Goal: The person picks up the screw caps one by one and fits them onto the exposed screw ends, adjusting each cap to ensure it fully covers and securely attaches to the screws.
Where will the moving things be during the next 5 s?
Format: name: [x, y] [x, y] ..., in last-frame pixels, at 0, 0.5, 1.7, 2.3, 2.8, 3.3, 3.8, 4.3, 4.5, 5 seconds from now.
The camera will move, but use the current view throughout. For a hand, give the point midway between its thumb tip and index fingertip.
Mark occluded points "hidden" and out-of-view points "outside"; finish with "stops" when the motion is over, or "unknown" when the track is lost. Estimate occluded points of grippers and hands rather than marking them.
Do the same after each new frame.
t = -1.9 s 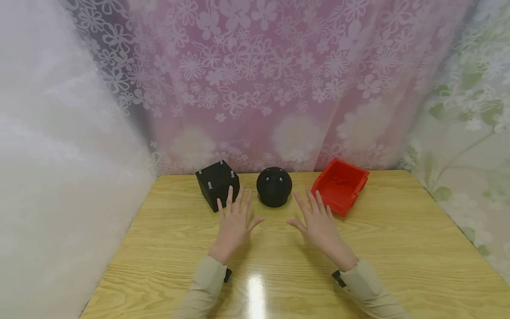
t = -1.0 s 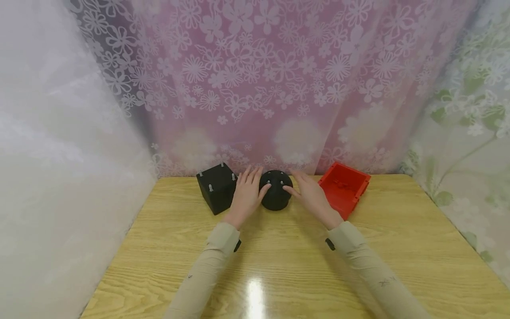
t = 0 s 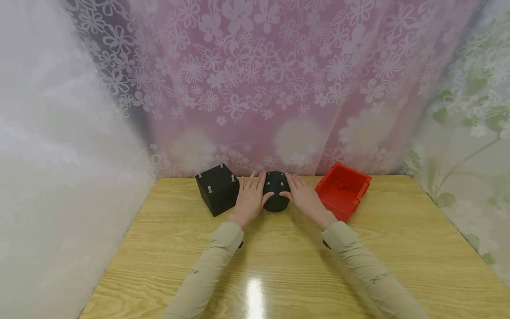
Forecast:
round black base with four screws: [276, 191] [276, 195] [278, 201] [279, 206] [280, 211] [281, 215] [281, 219] [282, 223] stops
left hand: [275, 182] [275, 185] [277, 193] [278, 198] [279, 203] [279, 207] [280, 211] stops
right hand: [289, 184] [289, 187] [291, 194] [293, 199] [294, 204] [295, 208] [296, 211] [298, 216] stops

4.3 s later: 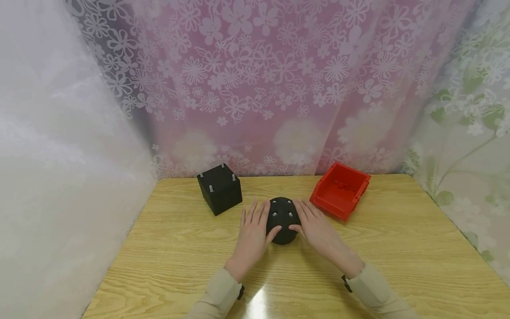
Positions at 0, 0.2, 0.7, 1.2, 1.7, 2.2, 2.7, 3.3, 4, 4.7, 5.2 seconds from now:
right hand: [297, 214] [297, 215] [297, 216] [297, 216] [311, 189] [335, 174] [343, 181] [345, 182] [342, 183] [335, 182] [329, 185]

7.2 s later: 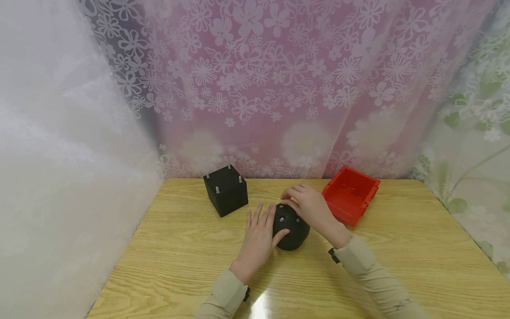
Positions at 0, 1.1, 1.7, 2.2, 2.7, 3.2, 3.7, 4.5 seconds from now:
right hand: [287, 201] [285, 201] [286, 203] [285, 203] [286, 203] [290, 198] [310, 182] [347, 170]

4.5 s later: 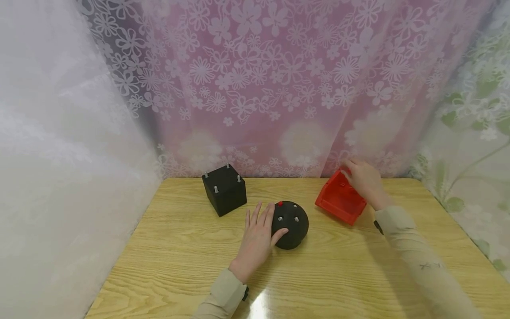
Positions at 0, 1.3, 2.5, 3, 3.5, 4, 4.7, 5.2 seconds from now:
right hand: [346, 169] [355, 186] [341, 180] [332, 181] [323, 184] [314, 190] [300, 200] [299, 202]

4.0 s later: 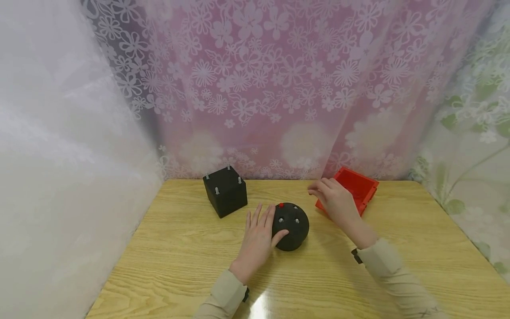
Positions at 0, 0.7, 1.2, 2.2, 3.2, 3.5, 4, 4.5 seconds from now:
right hand: [315, 192] [301, 202] [300, 204] [299, 205] [319, 187] [332, 177] [348, 178] [356, 189]

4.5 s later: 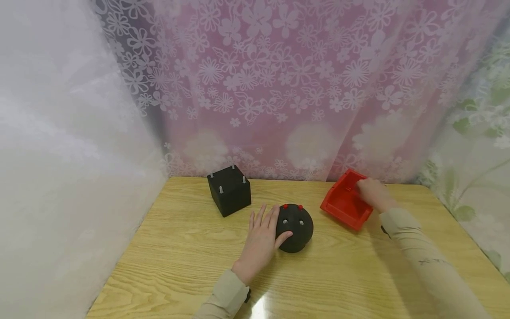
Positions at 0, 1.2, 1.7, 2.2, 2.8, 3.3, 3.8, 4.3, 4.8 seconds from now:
right hand: [363, 192] [363, 193] [354, 189] [348, 189] [344, 190] [337, 191] [326, 193] [310, 202] [296, 212]

